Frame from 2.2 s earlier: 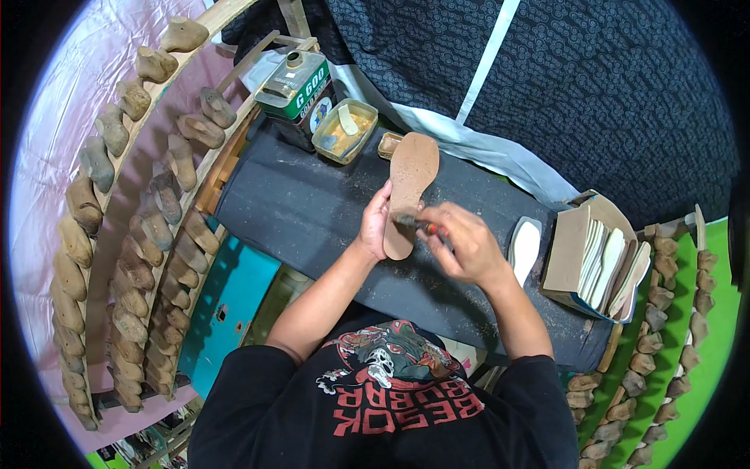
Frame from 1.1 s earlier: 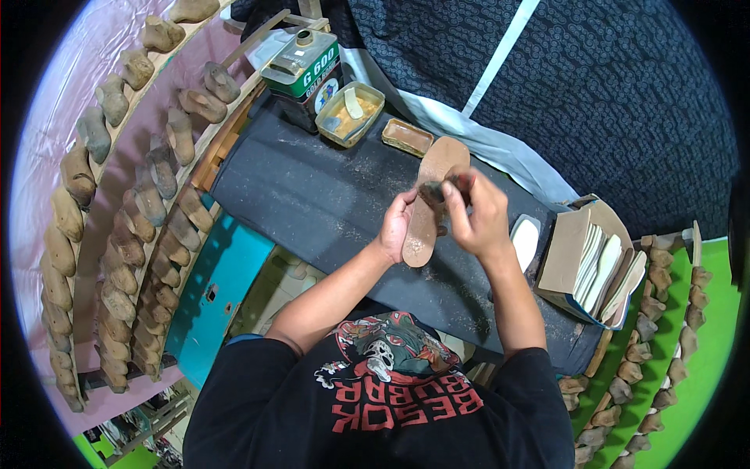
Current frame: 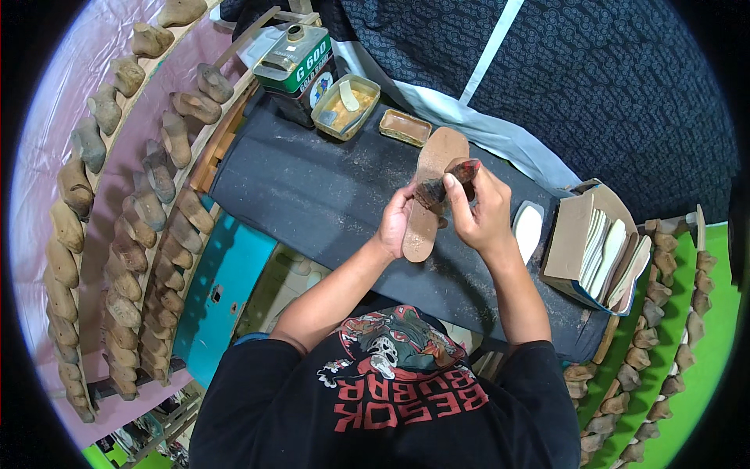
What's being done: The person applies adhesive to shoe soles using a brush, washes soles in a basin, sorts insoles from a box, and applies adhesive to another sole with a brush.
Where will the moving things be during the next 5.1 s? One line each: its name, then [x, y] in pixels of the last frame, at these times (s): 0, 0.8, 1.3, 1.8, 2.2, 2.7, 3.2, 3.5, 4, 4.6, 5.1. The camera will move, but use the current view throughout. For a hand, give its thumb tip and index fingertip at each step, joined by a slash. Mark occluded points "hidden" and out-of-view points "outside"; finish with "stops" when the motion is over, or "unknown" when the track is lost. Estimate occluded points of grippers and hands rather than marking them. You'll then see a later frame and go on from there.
tan and white shoe sole: [431, 192] [404, 173] [407, 177] [416, 176] [410, 176] [403, 173] [396, 175] [365, 197] [355, 171] [401, 172] [402, 221]
red-handled glue brush: [449, 181] [428, 242] [438, 209] [446, 198] [421, 229] [428, 205] [436, 206] [453, 146] [429, 136] [421, 131] [421, 131]
left hand: [408, 182]/[435, 177] [382, 164]/[409, 158] [385, 168]/[407, 158] [391, 166]/[412, 153] [388, 169]/[410, 156] [385, 170]/[396, 146] [377, 173]/[386, 149] [343, 193]/[363, 183] [335, 169]/[356, 158] [378, 161]/[406, 162] [375, 215]/[402, 215]
right hand: [448, 185]/[453, 180] [435, 240]/[438, 230] [445, 215]/[448, 204] [451, 203]/[455, 192] [423, 228]/[427, 219] [432, 193]/[438, 182] [439, 193]/[448, 184] [466, 148]/[462, 147] [447, 141]/[442, 143] [478, 175]/[464, 174] [462, 174]/[426, 181]

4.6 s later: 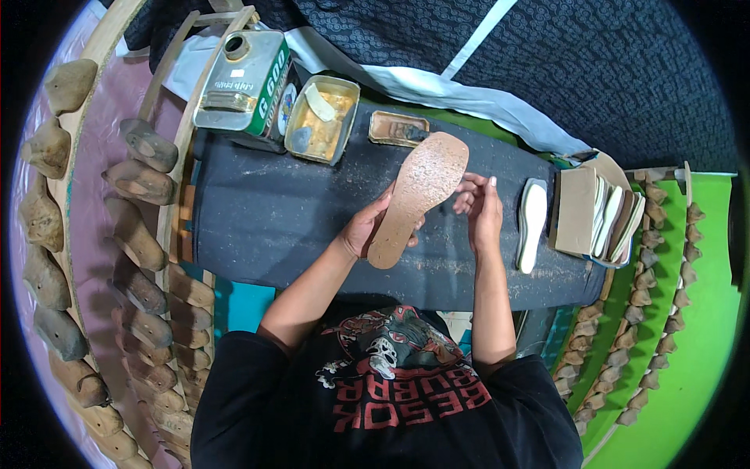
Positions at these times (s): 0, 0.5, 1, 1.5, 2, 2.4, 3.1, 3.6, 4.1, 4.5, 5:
tan and white shoe sole: [415, 197] [445, 266] [391, 344] [356, 418] [358, 427] [352, 426] [334, 414] [312, 407] [313, 401] stops
left hand: [386, 192]/[415, 181] [399, 251]/[421, 236] [369, 332]/[389, 316] [364, 399]/[347, 391] [368, 409]/[349, 405] [365, 412]/[349, 412] [345, 405]/[331, 402] [326, 399]/[314, 396] [340, 393]/[319, 392] [346, 390]/[322, 386] [347, 385]/[323, 378]
right hand: [492, 177]/[472, 173] [481, 186]/[442, 198] [397, 242]/[378, 255] [364, 369]/[350, 359] [374, 393]/[356, 381] [366, 385]/[347, 384] [355, 381]/[338, 376] [334, 377]/[317, 372] [351, 378]/[330, 375] [355, 377]/[331, 374] [349, 375]/[333, 376]

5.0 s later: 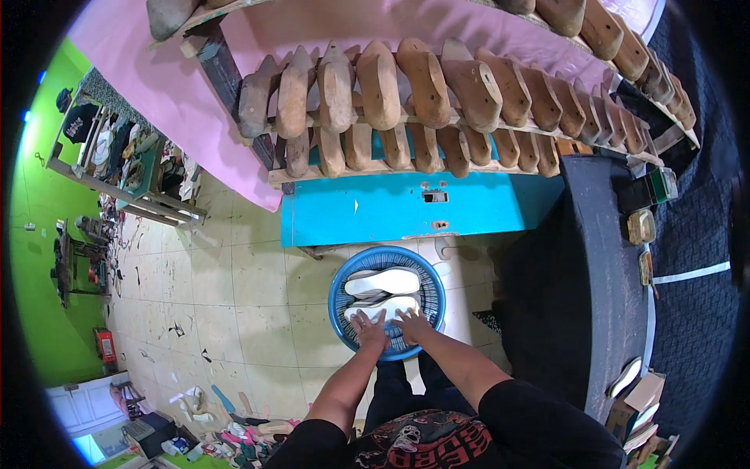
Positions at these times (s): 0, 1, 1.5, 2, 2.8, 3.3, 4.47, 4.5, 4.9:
left hand: [387, 340]/[383, 309] [380, 335]/[378, 304] [370, 328]/[369, 301] [353, 324]/[358, 310] [451, 332]/[456, 330] [558, 331]/[560, 335] [624, 385]/[622, 388] [626, 387]/[625, 390] [641, 400]/[648, 400]
right hand: [410, 338]/[391, 320] [416, 332]/[413, 318] [480, 371]/[490, 362] [461, 349]/[465, 343] [501, 382]/[499, 383] [486, 391]/[488, 389] [607, 432]/[607, 430] [614, 433]/[614, 430] [636, 414]/[636, 415]

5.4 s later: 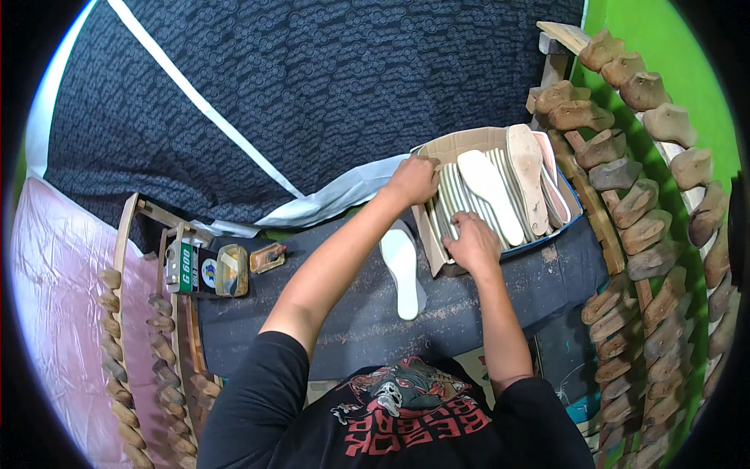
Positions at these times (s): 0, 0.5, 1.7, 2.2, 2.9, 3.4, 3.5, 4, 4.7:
stack of white shoe soles: [444, 209] [440, 210] [441, 209] [442, 208] [441, 209] [452, 204] [456, 202] [484, 199] [374, 230]
left hand: [436, 174]/[436, 164] [440, 178]/[440, 164] [443, 177]/[438, 165] [442, 172]/[440, 167] [453, 182]/[438, 162] [453, 168]/[461, 164] [457, 170]/[468, 159] [403, 222]/[410, 194] [386, 267]/[388, 233]
right hand: [450, 237]/[459, 220] [444, 234]/[458, 221] [444, 234]/[460, 211] [444, 238]/[458, 215] [441, 230]/[462, 204] [437, 232]/[468, 205] [440, 229]/[473, 204] [473, 214]/[511, 193] [378, 273]/[393, 214]

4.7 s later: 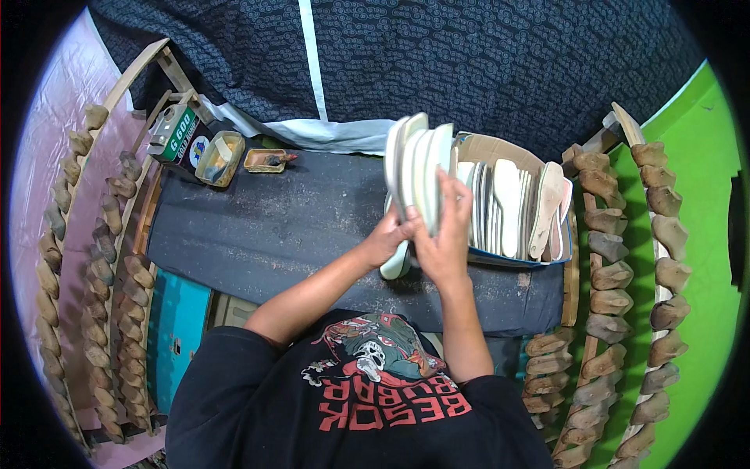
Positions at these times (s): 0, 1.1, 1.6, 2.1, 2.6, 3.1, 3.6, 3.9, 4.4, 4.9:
red-handled glue brush: [278, 159] [278, 159] [278, 159] [278, 159] [278, 159] [281, 159] [257, 151] [263, 150] [254, 147] [251, 140]
stack of white shoe soles: [418, 178] [405, 225] stops
tan and white shoe sole: [438, 176] [415, 218] [420, 220] [337, 224] [277, 239] [242, 220] [253, 221] [253, 223] [264, 223] [260, 229]
left hand: [411, 217]/[417, 190] [391, 226]/[383, 203] [377, 222]/[380, 212] [347, 226]/[355, 213] [264, 224]/[294, 224] [226, 208]/[256, 205] [239, 205]/[267, 209] [241, 205]/[269, 209] [253, 205]/[279, 213] [249, 211]/[275, 218]
right hand: [407, 219]/[448, 173] [401, 239]/[406, 219] [414, 236]/[426, 219] [351, 253]/[352, 236] [322, 240]/[326, 224] [302, 173]/[316, 161] [282, 151]/[288, 151] [288, 150]/[295, 152] [275, 149]/[286, 155] [285, 139]/[288, 144]

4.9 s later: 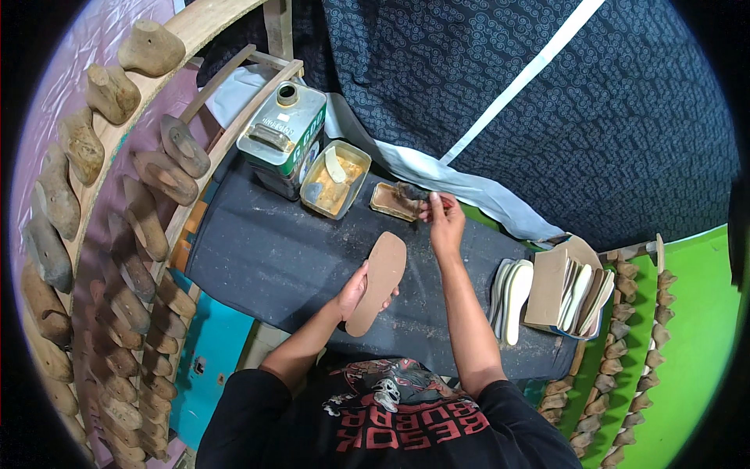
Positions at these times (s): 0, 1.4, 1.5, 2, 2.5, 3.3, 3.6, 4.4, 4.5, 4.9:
red-handled glue brush: [423, 197] [465, 266] [464, 268] [469, 263] [461, 270] [457, 269] [466, 262] [465, 266] [463, 266] [457, 272]
tan and white shoe sole: [379, 283] [412, 290] [412, 290] [414, 293] [413, 291] stops
left hand: [365, 259]/[396, 273] [400, 269]/[426, 280] [401, 269]/[427, 280] [403, 271]/[430, 279] [401, 269]/[427, 279] stops
right hand: [435, 193]/[430, 196] [466, 250]/[469, 251] [461, 254]/[465, 254] [464, 248]/[468, 246] [462, 255]/[462, 253] [474, 255]/[466, 258] [471, 255]/[473, 252] [468, 262]/[474, 257] [463, 266]/[470, 257] [454, 269]/[459, 259]

